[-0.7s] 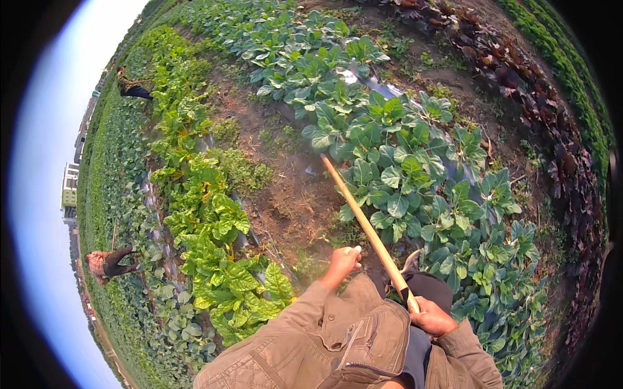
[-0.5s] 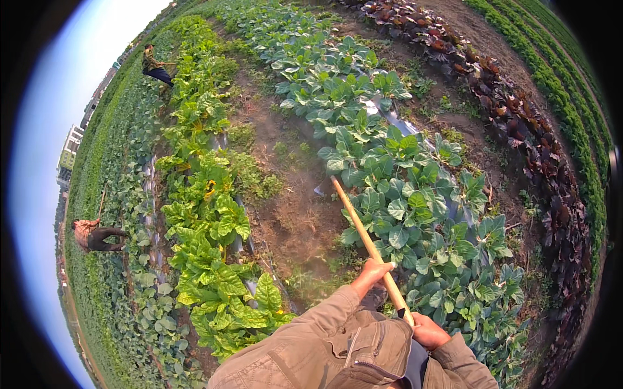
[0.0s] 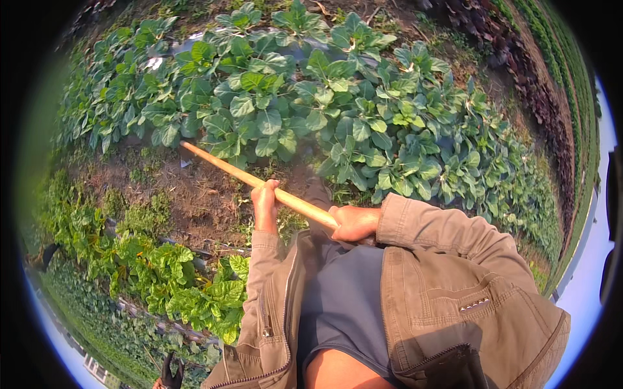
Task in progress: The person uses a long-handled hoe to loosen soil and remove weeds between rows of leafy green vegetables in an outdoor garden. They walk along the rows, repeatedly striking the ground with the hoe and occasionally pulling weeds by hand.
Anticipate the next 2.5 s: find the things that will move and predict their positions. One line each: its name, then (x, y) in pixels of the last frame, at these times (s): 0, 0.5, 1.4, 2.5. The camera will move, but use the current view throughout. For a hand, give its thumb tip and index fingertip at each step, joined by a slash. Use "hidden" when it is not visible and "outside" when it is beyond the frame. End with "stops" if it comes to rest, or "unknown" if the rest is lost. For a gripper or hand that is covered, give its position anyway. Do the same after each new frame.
long wooden-handled hoe: (259, 184) (340, 195) (352, 154) (341, 196)
left hand: (275, 180)/(276, 185) (353, 158)/(347, 152) (390, 126)/(385, 123) (305, 263)/(302, 265)
right hand: (339, 238)/(338, 226) (389, 239)/(383, 227) (412, 235)/(409, 228) (417, 225)/(416, 230)

